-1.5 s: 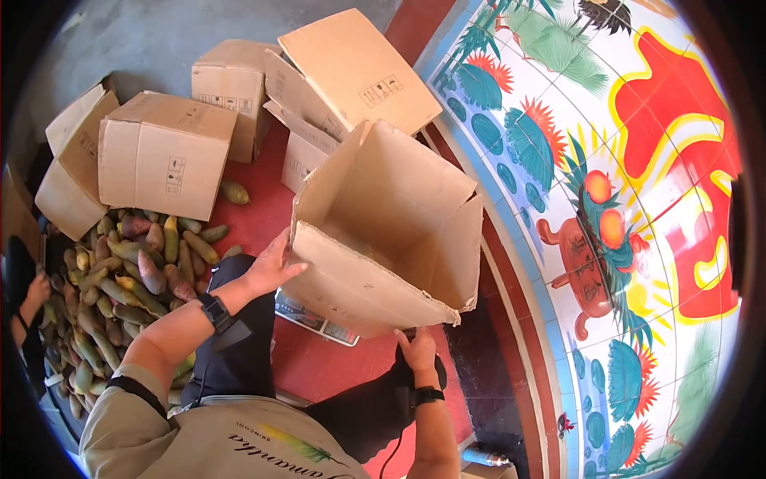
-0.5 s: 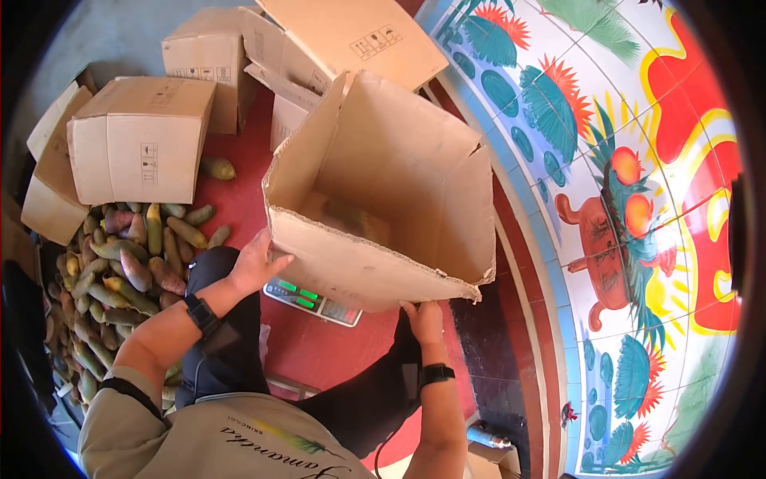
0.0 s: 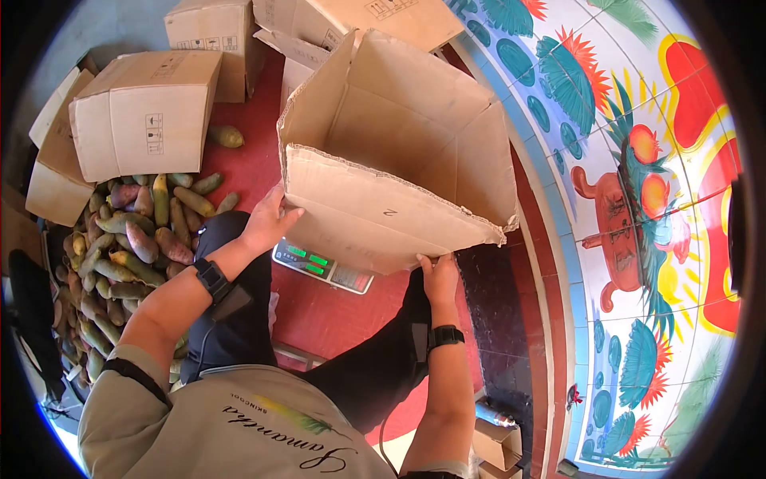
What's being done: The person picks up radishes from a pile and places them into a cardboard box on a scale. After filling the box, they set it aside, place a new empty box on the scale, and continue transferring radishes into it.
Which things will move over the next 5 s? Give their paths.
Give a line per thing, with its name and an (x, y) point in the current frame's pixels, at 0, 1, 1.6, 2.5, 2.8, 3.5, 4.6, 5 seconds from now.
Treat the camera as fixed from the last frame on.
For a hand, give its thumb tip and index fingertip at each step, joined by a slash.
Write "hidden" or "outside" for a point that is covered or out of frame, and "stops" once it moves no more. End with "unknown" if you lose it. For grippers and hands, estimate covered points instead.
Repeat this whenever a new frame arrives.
left hand: (297, 212)/(294, 182) (282, 214)/(286, 177) (272, 209)/(275, 174) (280, 211)/(286, 185) (281, 207)/(286, 179) (202, 221)/(195, 187) (127, 297)/(114, 280) (128, 300)/(120, 288)
right hand: (421, 258)/(437, 251) (416, 271)/(429, 267) (447, 280)/(447, 272) (443, 272)/(442, 263) (452, 280)/(449, 272) (464, 311)/(466, 304) (463, 321)/(464, 317) (463, 321)/(464, 317)

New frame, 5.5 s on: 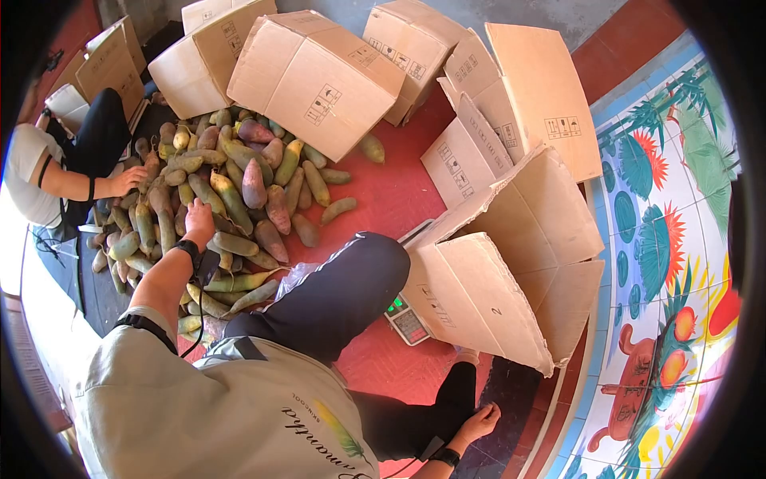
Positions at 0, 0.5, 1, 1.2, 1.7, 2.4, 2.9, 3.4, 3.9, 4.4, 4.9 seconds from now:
left hand: (206, 222)/(206, 212) (206, 222)/(207, 211) (207, 220)/(208, 212) (207, 220)/(208, 212) (207, 221)/(208, 211) (208, 220)/(208, 212) (209, 219)/(210, 211) (249, 200)/(256, 174) (252, 184)/(263, 167) (231, 190)/(239, 174) (252, 198)/(246, 183)

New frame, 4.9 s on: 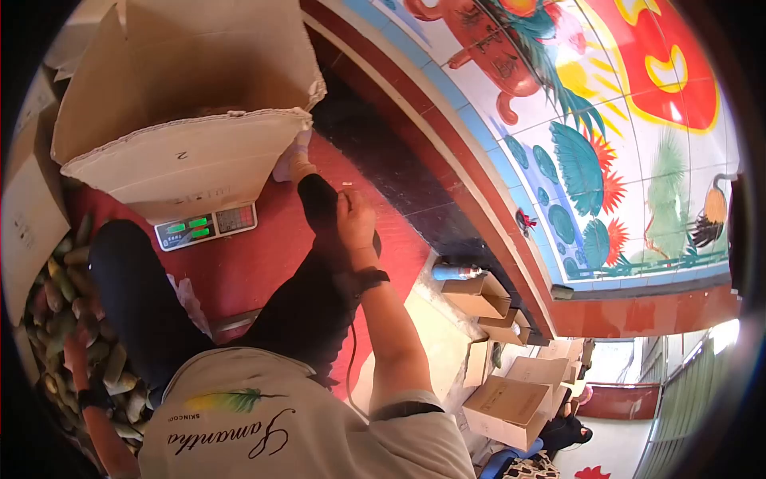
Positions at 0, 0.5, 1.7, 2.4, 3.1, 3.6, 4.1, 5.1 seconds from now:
plump purple radish: (84, 332) (32, 234) hidden (120, 126) (120, 126) (120, 126) (120, 126) hidden
long green radish: (120, 362) (120, 362) (120, 362) (120, 362) (120, 362) (118, 358) (22, 215) hidden
left hand: (81, 335)/(71, 335) (27, 276)/(16, 266) (100, 108)/(86, 129) (49, 265)/(42, 257) (109, 382)/(104, 374) (114, 375)/(104, 368) unknown

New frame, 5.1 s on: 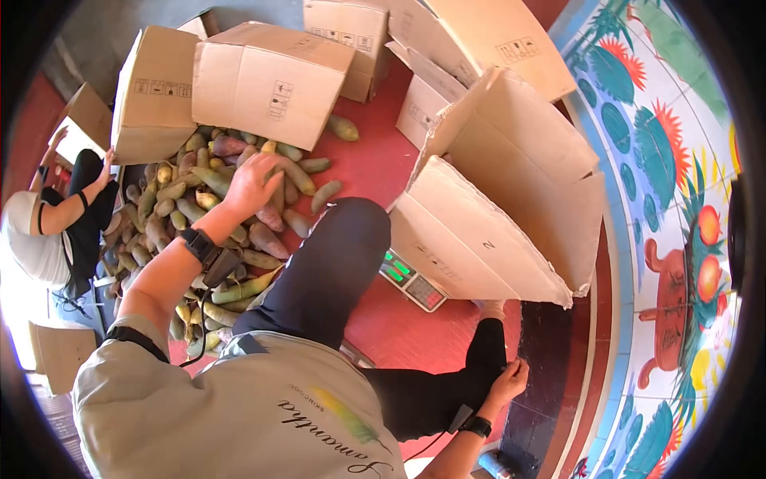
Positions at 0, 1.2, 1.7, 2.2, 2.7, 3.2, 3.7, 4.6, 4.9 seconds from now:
thick green radish with yellow tip: hidden (204, 248) (204, 248) (204, 248) (204, 248) (204, 248) (205, 260) (413, 100) (493, 167)
left hand: (278, 176)/(281, 165) (192, 210)/(186, 219) (199, 238)/(191, 225) (221, 274)/(226, 258) (207, 268)/(211, 258) (199, 270)/(201, 259) (212, 283)/(203, 264) (382, 113)/(374, 75) (483, 158)/(487, 127)

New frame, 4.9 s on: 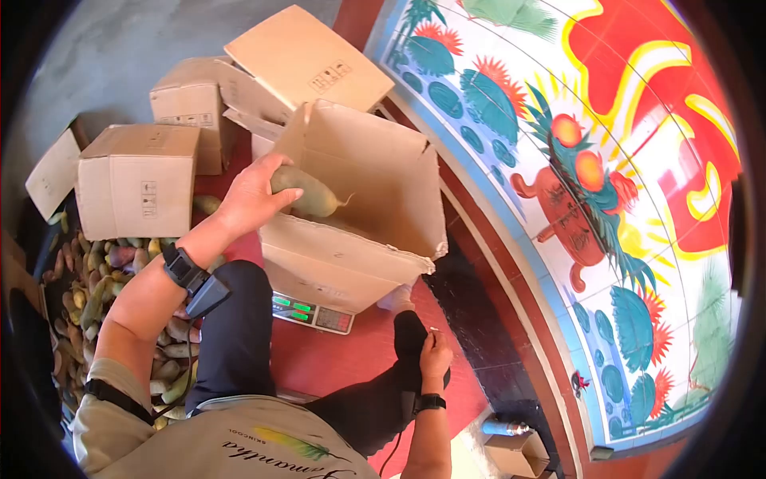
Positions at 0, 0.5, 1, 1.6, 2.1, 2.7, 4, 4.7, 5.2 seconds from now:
left hand: (293, 190)/(289, 164) (246, 204)/(248, 195) (179, 336)/(179, 335) (174, 387)/(171, 379) (172, 401)/(169, 390) (135, 341)/(125, 341) (249, 216)/(252, 190) (179, 361)/(177, 360) (187, 383)/(185, 377)

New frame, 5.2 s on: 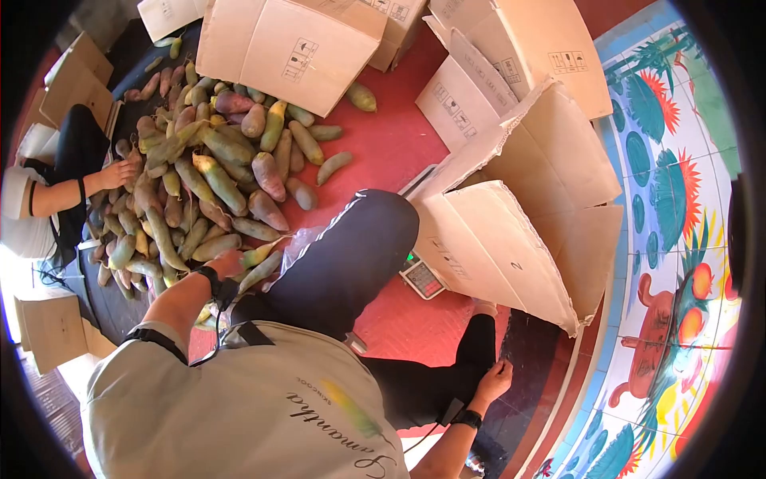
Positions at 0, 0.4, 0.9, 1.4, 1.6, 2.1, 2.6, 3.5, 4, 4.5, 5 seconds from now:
slender yellow-green radish: (247, 259) (253, 254) (254, 252) (253, 251) (253, 251) (232, 212) (192, 205) (189, 197) stops
tapered gray-green radish: (260, 272) (260, 272) (260, 272) (260, 272) (260, 272) (260, 272) (260, 272) (249, 254) (236, 231) (236, 217) (241, 218)
left hand: (242, 268)/(242, 258) (252, 266)/(253, 253) (249, 271)/(249, 251) (242, 273)/(244, 257) (243, 265)/(246, 251) (232, 242)/(224, 221) (202, 226)/(195, 228) (237, 263)/(242, 264) (219, 225)/(228, 224) (199, 196)/(201, 194) (202, 202)/(204, 195)

